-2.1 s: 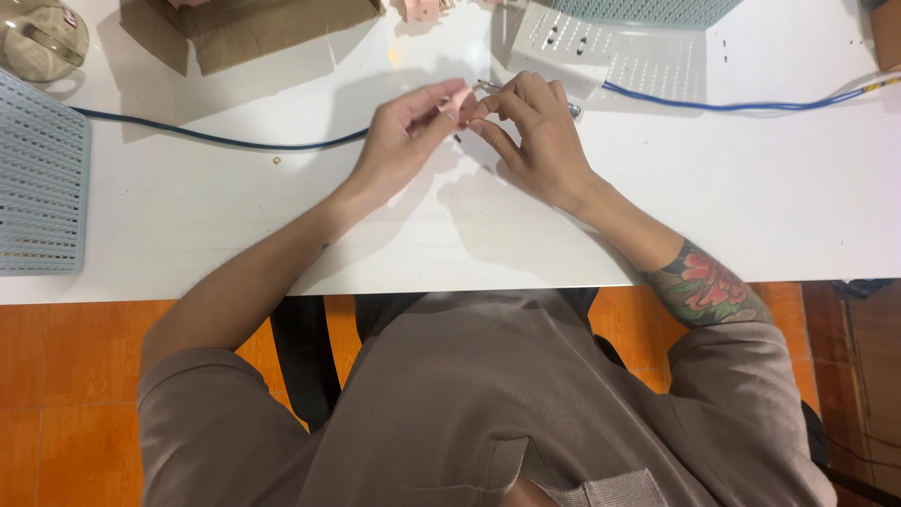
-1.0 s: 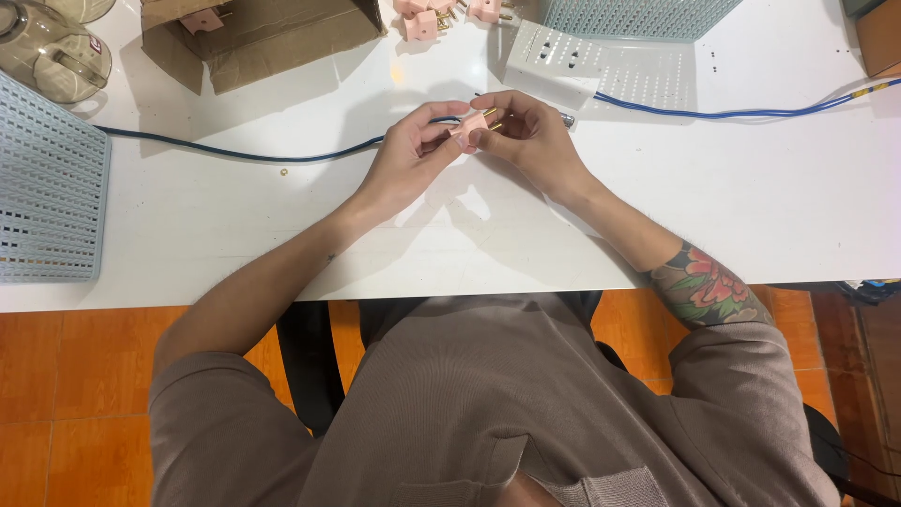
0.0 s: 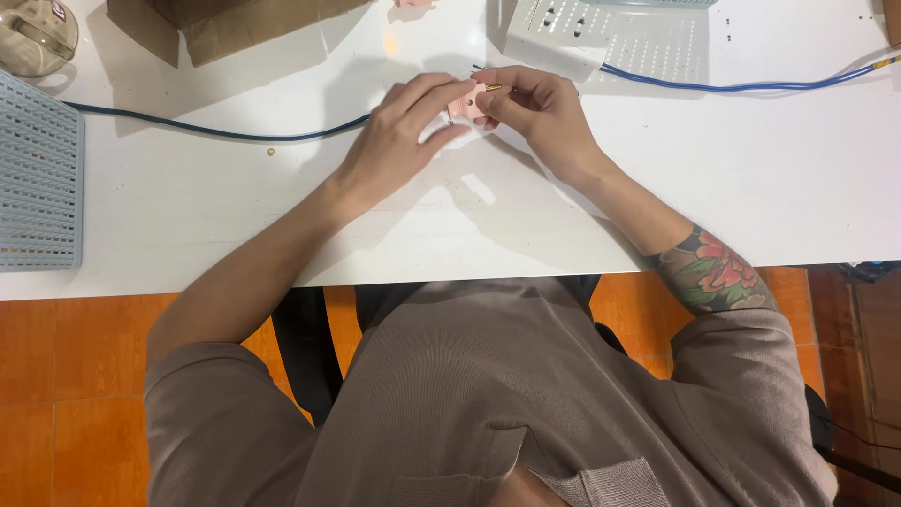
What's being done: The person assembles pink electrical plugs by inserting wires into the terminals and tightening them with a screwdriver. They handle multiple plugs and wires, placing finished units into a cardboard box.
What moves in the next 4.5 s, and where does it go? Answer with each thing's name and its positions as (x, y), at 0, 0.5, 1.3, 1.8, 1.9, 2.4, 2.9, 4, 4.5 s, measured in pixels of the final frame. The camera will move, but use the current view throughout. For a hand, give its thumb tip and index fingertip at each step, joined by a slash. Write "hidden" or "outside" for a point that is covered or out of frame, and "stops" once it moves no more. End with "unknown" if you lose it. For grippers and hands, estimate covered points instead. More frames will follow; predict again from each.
pink two-pin plug: (469, 103) (434, 49) (463, 92) (464, 92) (463, 92) (442, 57) (431, 46) (428, 42) (439, 44)
clear-handled screwdriver: (541, 86) (541, 86) (541, 86) (532, 83) (531, 83) (525, 82) (511, 84) (490, 70) (484, 86)
left hand: (462, 120)/(464, 76) (425, 62)/(432, 49) (457, 97)/(473, 92) (466, 106)/(470, 101) (467, 106)/(471, 102) (436, 71)/(442, 59) (421, 60)/(428, 47) (426, 70)/(422, 60) (432, 75)/(425, 73)
right hand: (485, 95)/(472, 80) (456, 119)/(450, 112) (471, 97)/(467, 95) (475, 96)/(477, 91) (474, 96)/(479, 89) (532, 85)/(551, 81) (514, 88)/(525, 75) (510, 89)/(509, 69) (497, 89)/(486, 94)

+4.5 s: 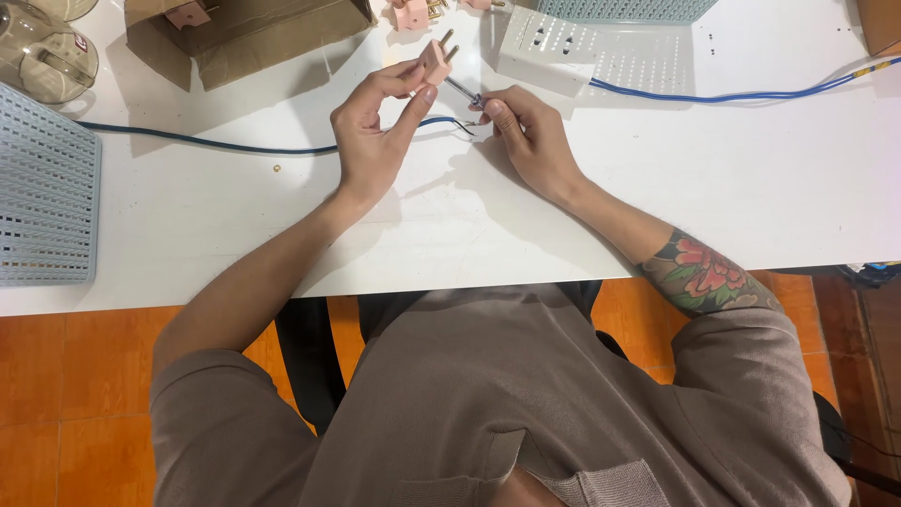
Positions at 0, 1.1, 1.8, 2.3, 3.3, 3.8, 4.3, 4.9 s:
pink two-pin plug: (434, 63) (444, 73) (446, 75) (445, 75) (359, 50) hidden hidden hidden
clear-handled screwdriver: (476, 100) (479, 97) (487, 103) (484, 102) (499, 111) stops
right hand: (489, 103)/(480, 108) (486, 107)/(484, 104) (482, 113)/(491, 108) (486, 112)/(485, 111) (354, 49)/(368, 50) unknown

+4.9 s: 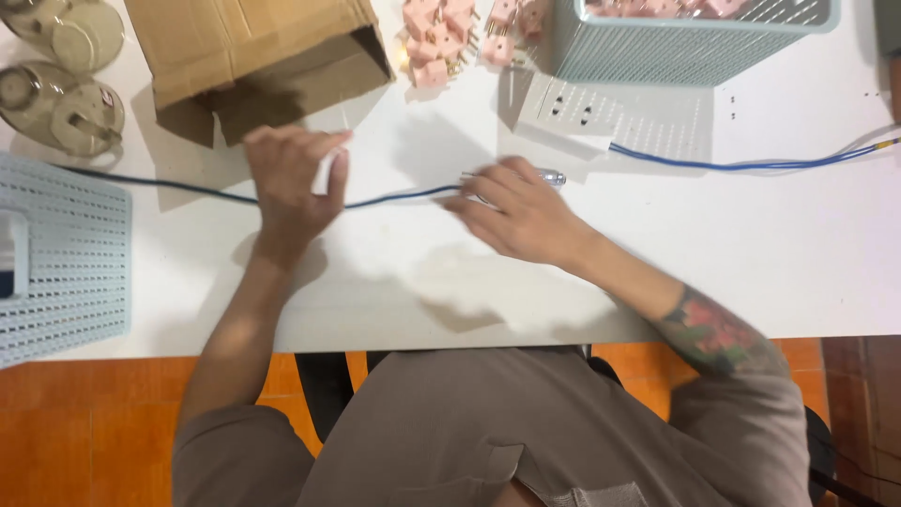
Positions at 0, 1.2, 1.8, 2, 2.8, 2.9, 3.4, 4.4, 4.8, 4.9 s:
pink two-pin plug: hidden (449, 108) (442, 129) (469, 150) (494, 206) (496, 220) (494, 214) (492, 229) stops
clear-handled screwdriver: (528, 177) (528, 177) (528, 177) (528, 177) (530, 171) (547, 169) (584, 173) (533, 216) (521, 222) (514, 223)
left hand: (344, 152)/(345, 136) (443, 114)/(436, 91) (437, 139)/(438, 105) (457, 159)/(464, 126) (485, 214)/(496, 191) (487, 223)/(499, 204) (487, 227)/(496, 200) (495, 243)/(498, 214) (498, 247)/(500, 223) (497, 246)/(497, 225)
right hand: (452, 218)/(448, 207) (525, 202)/(512, 199) (549, 220)/(528, 214) (536, 185)/(538, 159) (546, 188)/(556, 169) (556, 180)/(563, 162) (607, 167)/(602, 138) (545, 219)/(530, 184) (526, 230)/(512, 203) (508, 228)/(501, 205)

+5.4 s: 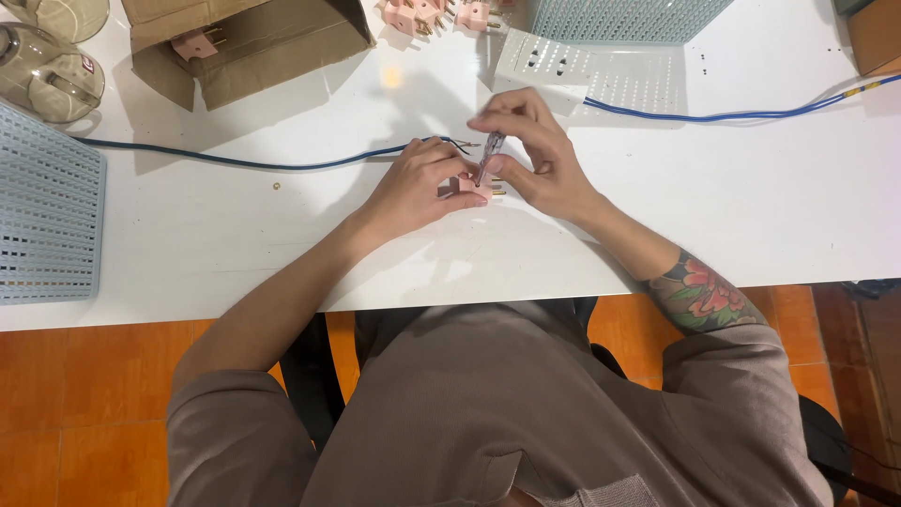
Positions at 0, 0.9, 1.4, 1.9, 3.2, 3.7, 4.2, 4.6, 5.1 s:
pink two-pin plug: (476, 187) (477, 187) (475, 187) (478, 187) (479, 183) (473, 168) (446, 127) (439, 117) (440, 118)
clear-handled screwdriver: (490, 154) (493, 169) (489, 176) (490, 173) (492, 173) (532, 115) (488, 139) stops
small metal nut: hidden hidden hidden hidden hidden (473, 186) (473, 186) (463, 172) (459, 164)
left hand: (486, 202)/(472, 181) (484, 204)/(472, 181) (483, 202)/(475, 177) (483, 201)/(471, 180) (480, 199)/(475, 175) (465, 167)/(473, 155) (433, 120)/(453, 116) (424, 111)/(442, 100) (424, 115)/(439, 96)
right hand: (489, 151)/(473, 122) (495, 165)/(479, 144) (490, 166)/(475, 144) (494, 167)/(477, 145) (498, 157)/(495, 136) (534, 102)/(552, 101) (498, 158)/(497, 145) (464, 175)/(470, 171) (462, 158)/(466, 149)

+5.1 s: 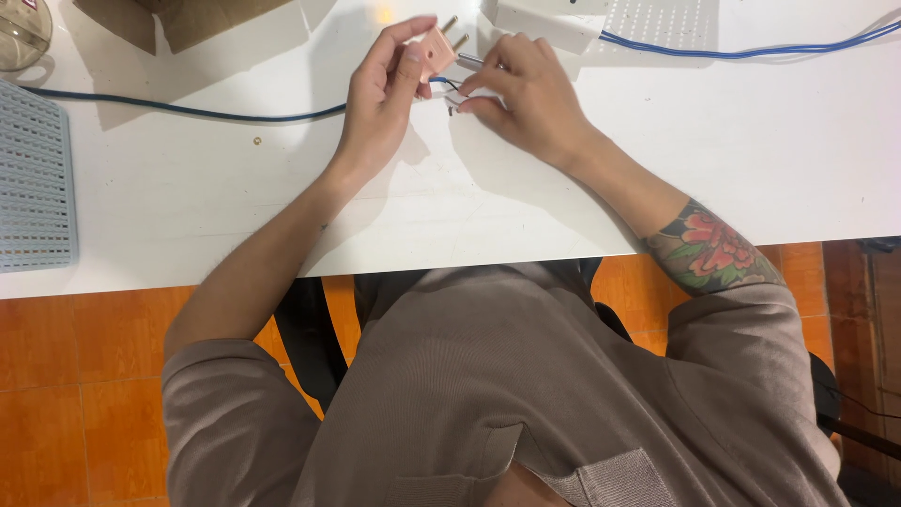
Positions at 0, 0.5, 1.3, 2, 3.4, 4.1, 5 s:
pink two-pin plug: (434, 54) (481, 120) (483, 140) (483, 140) (483, 140) (482, 126) (479, 125)
pink plug cover: hidden hidden (484, 114) (499, 99) stops
clear-handled screwdriver: (476, 63) (476, 63) (476, 63) (476, 63) (476, 63) (511, 57) (527, 84)
dark blue cable with stripped ends: (249, 118) (249, 118) (247, 118) (246, 121) (230, 125) stops
left hand: (416, 49)/(433, 27) (460, 107)/(456, 92) (455, 101)/(448, 99) (413, 67)/(419, 59) (418, 116)/(416, 89) (493, 133)/(480, 116) (491, 130)/(476, 122)
right hand: (460, 102)/(465, 93) (486, 139)/(482, 105) (497, 140)/(493, 109) (505, 95)/(511, 81) (485, 105)/(479, 85) (526, 67)/(540, 55) (516, 84)/(502, 51)

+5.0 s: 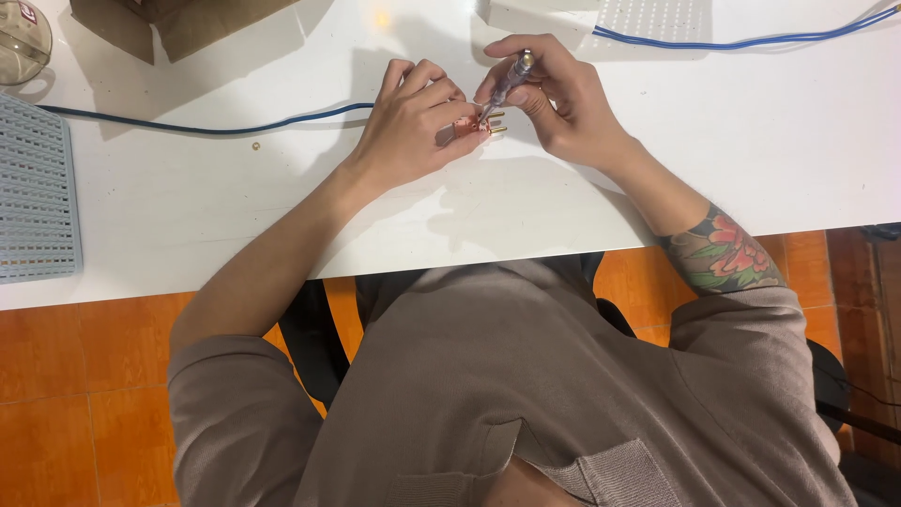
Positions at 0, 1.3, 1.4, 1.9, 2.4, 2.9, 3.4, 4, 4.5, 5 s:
clear-handled screwdriver: (505, 86) (496, 90) (497, 89) (497, 91) (496, 99) (542, 33) (538, 18) (512, 47) (493, 45) (493, 45)
left hand: (487, 129)/(471, 122) (489, 131)/(471, 120) (489, 131)/(472, 119) (490, 132)/(470, 119) (489, 132)/(476, 113) (439, 89)/(431, 73) (442, 97)/(440, 74) (474, 134)/(468, 117) (473, 131)/(461, 118) (474, 134)/(457, 120)
right hand: (509, 84)/(494, 51) (504, 86)/(485, 51) (499, 85)/(488, 58) (506, 87)/(491, 57) (493, 94)/(484, 61) (550, 30)/outside (541, 12)/outside (524, 50)/(519, 47) (479, 122)/(487, 103) (481, 121)/(482, 107)

